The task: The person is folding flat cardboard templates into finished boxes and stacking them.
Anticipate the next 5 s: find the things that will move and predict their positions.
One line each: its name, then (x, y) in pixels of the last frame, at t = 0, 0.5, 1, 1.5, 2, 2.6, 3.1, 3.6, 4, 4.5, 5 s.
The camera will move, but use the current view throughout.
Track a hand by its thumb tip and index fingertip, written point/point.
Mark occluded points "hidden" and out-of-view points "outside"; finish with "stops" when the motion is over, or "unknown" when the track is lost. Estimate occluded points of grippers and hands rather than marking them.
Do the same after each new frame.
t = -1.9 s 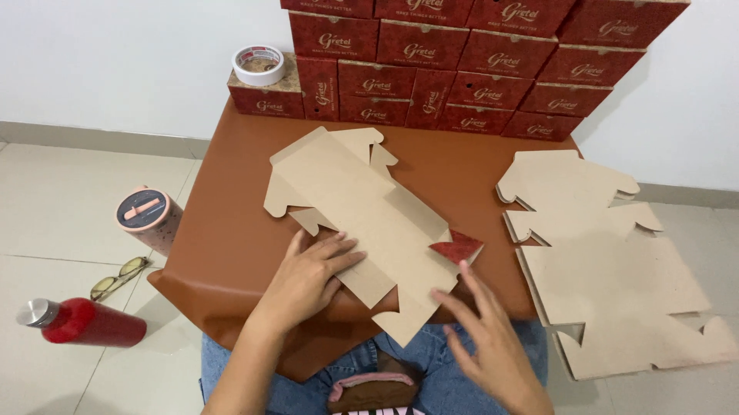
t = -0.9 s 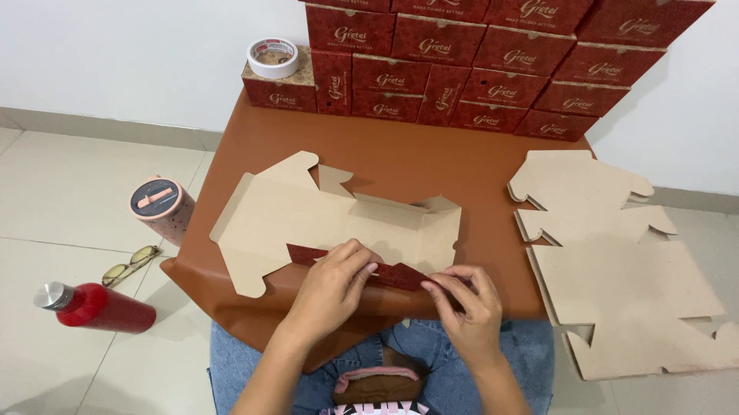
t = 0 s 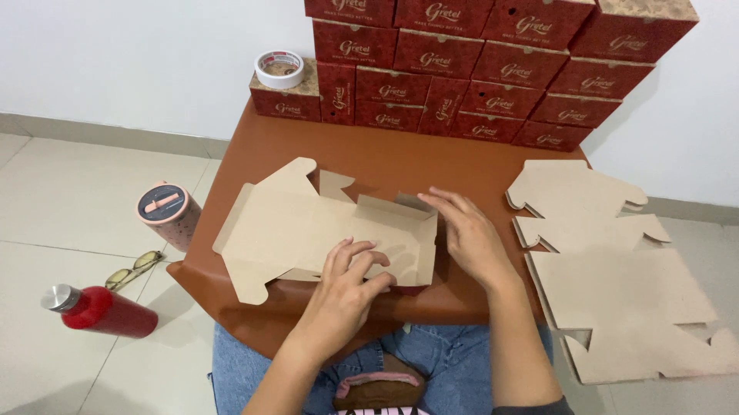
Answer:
red and tan cardboard box template: (337, 233) (382, 211) (388, 211) (391, 210) (392, 211) (394, 210) (386, 209) (383, 209) (381, 211) (375, 231) (381, 228)
left hand: (379, 285)/(385, 286) (326, 255)/(346, 233) (353, 272)/(355, 265) (346, 267)/(339, 271) (369, 265)/(363, 263) (369, 256)/(375, 242) (368, 256)/(375, 243) (369, 257)/(375, 245) (372, 255)/(378, 243) (359, 295)/(370, 273) (320, 279)/(349, 255)
right hand: (450, 223)/(423, 197) (404, 312)/(396, 278) (399, 254)/(389, 242) (400, 253)/(398, 257) (396, 252)/(392, 258) (431, 238)/(418, 228) (426, 240)/(419, 240) (409, 245)/(403, 248) (403, 247)/(396, 251) (441, 251)/(417, 237) (449, 263)/(430, 249)

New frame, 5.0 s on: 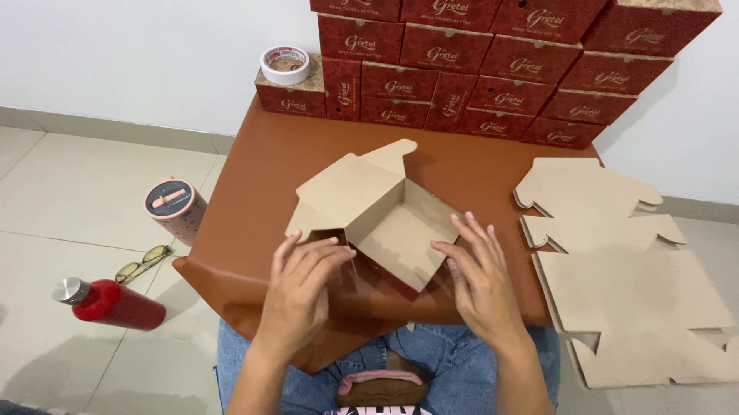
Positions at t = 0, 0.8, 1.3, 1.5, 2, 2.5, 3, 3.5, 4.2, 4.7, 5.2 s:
red and tan cardboard box template: (383, 225) (387, 216) (387, 216) (387, 217) (389, 217) (388, 218) (392, 221) (395, 225) (404, 212) (411, 228) (412, 239)
left hand: (321, 277)/(349, 253) (377, 256)/(375, 252) (375, 252)/(373, 248) (376, 254)/(374, 249) (383, 261)/(384, 252) (394, 276)/(393, 243) (385, 286)/(366, 232) (299, 191)/(312, 188) (348, 149)/(345, 123) (378, 233)/(350, 166) (359, 264)/(367, 207)
right hand: (452, 260)/(433, 246) (418, 271)/(415, 274) (417, 270)/(416, 275) (416, 272)/(415, 277) (416, 271)/(416, 274) (440, 267)/(427, 237) (440, 285)/(437, 252) (510, 202)/(503, 188) (482, 148)/(463, 147) (444, 240)/(472, 184) (456, 256)/(457, 208)

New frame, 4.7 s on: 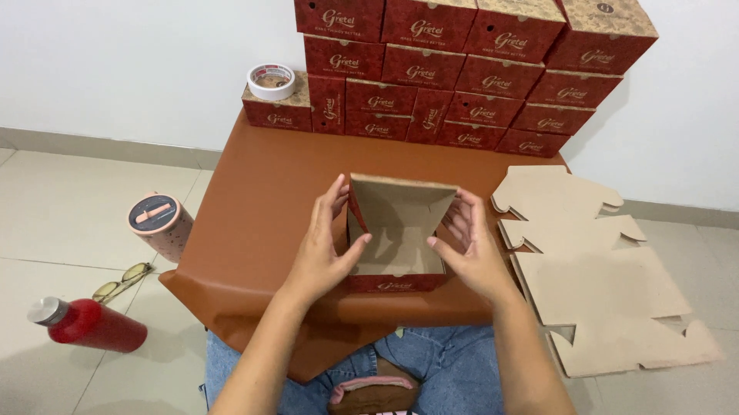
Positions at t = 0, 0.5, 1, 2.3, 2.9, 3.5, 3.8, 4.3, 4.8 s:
left hand: (368, 239)/(340, 177) (350, 269)/(357, 214) (358, 264)/(368, 235) (369, 266)/(375, 242) (365, 262)/(367, 236) (342, 232)/(347, 205) (345, 241)/(350, 213) (350, 252)/(355, 224) (355, 256)/(367, 239)
right hand: (430, 244)/(453, 191) (441, 258)/(441, 213) (454, 253)/(437, 226) (441, 258)/(432, 238) (450, 253)/(440, 225) (431, 209)/(422, 198) (438, 216)/(424, 203) (428, 256)/(420, 234) (427, 262)/(415, 244)

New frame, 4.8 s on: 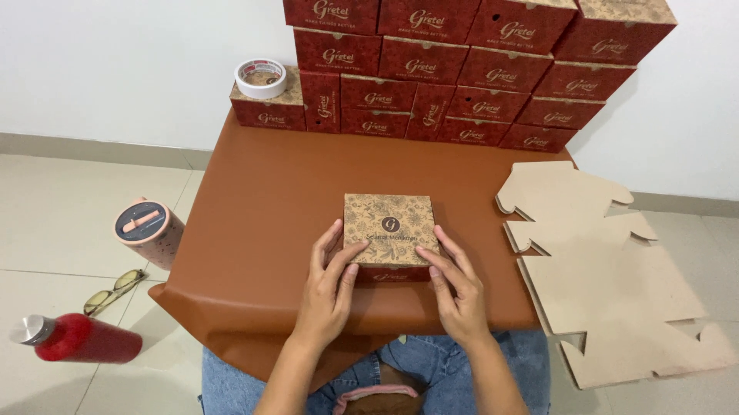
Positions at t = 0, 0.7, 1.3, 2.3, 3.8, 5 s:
red and tan cardboard box template: (390, 235) (395, 232) (377, 144) outside hidden hidden
red and tan cardboard box template: (598, 270) (598, 270) (598, 270) (598, 270) (598, 270) (641, 244)
left hand: (356, 266)/(368, 247) (360, 272)/(366, 240) (339, 182)/(319, 135) outside (405, 252)/(396, 221) (530, 322)/(543, 279)
right hand: (431, 269)/(418, 250) (428, 274)/(421, 243) (413, 196)/(421, 153) outside (424, 258)/(431, 226) (557, 296)/(566, 284)

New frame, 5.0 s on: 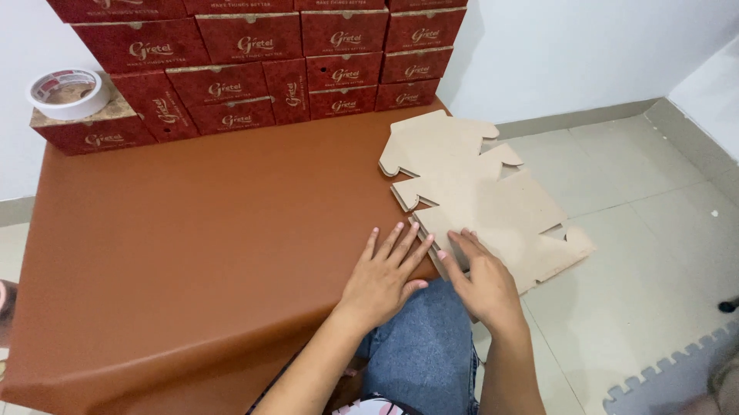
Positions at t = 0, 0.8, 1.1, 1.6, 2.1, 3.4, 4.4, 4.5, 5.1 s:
red and tan cardboard box template: (479, 196) (474, 196) (352, 211) (292, 218) (297, 209) (294, 209) (284, 249) (286, 239) (284, 234)
left hand: (428, 285)/(432, 239) (424, 290)/(420, 244) (271, 354)/(266, 317) (216, 344)/(227, 312) (225, 286)/(209, 270) (204, 310)/(202, 249) (188, 334)/(197, 325) (188, 299)/(190, 285) (213, 276)/(199, 244)
right hand: (444, 254)/(454, 237) (457, 244)/(456, 220) (286, 264)/(287, 236) (324, 345)/(313, 284) (345, 265)/(343, 231) (220, 346)/(223, 286) (374, 278)/(360, 273) (359, 255)/(354, 252) (339, 253)/(331, 226)

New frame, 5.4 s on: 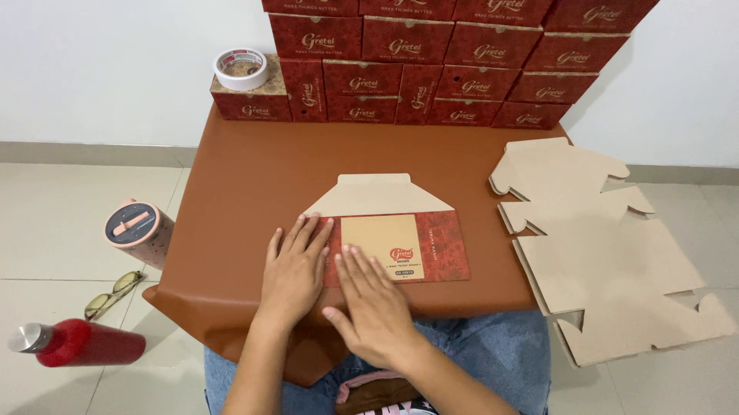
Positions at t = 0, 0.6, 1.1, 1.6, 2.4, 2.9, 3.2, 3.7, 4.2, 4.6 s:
red and tan cardboard box template: (379, 228) (376, 230) (376, 228) (378, 204) (382, 229) (373, 232) stops
left hand: (325, 250)/(325, 220) (326, 253)/(320, 223) (358, 240)/(348, 207) (331, 209)/(318, 161) (330, 234)/(313, 218) (325, 234)/(323, 215) (313, 231)/(322, 214) (340, 238)/(324, 214) (376, 234)/(371, 204) (374, 237)/(365, 204)
right hand: (327, 309)/(340, 256) (426, 252)/(438, 218) (397, 248)/(402, 212) (432, 207)/(439, 163) (435, 230)/(434, 225) (382, 236)/(391, 213) (310, 251)/(325, 216) (433, 234)/(453, 205) (407, 241)/(403, 209) (385, 214)/(397, 192)

